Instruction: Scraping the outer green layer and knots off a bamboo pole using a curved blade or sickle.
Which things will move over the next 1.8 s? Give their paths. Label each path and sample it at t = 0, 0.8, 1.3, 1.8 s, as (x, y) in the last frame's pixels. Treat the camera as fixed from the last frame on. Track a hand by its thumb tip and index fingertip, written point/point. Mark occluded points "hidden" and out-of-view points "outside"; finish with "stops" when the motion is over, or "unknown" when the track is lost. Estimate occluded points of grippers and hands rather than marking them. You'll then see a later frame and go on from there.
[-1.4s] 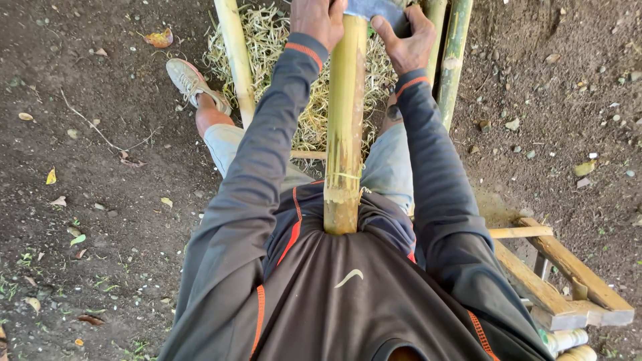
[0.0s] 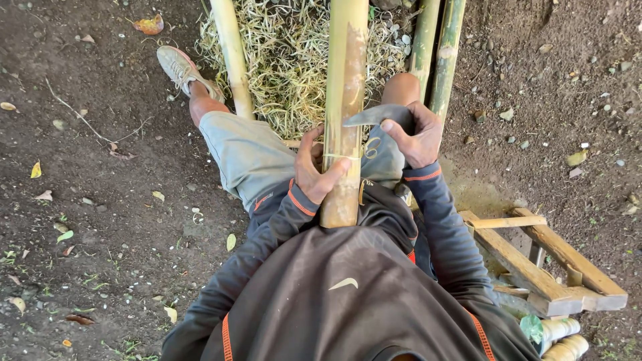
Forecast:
curved metal blade: (382, 115) (365, 33) (364, 12) (362, 97)
left hand: (345, 162)/(325, 126) (322, 53)/(315, 37) (330, 17)/(325, 17) (327, 105)/(320, 108)
right hand: (385, 121)/(401, 125) (371, 42)/(398, 39) (365, 23)/(391, 8) (362, 106)/(385, 94)

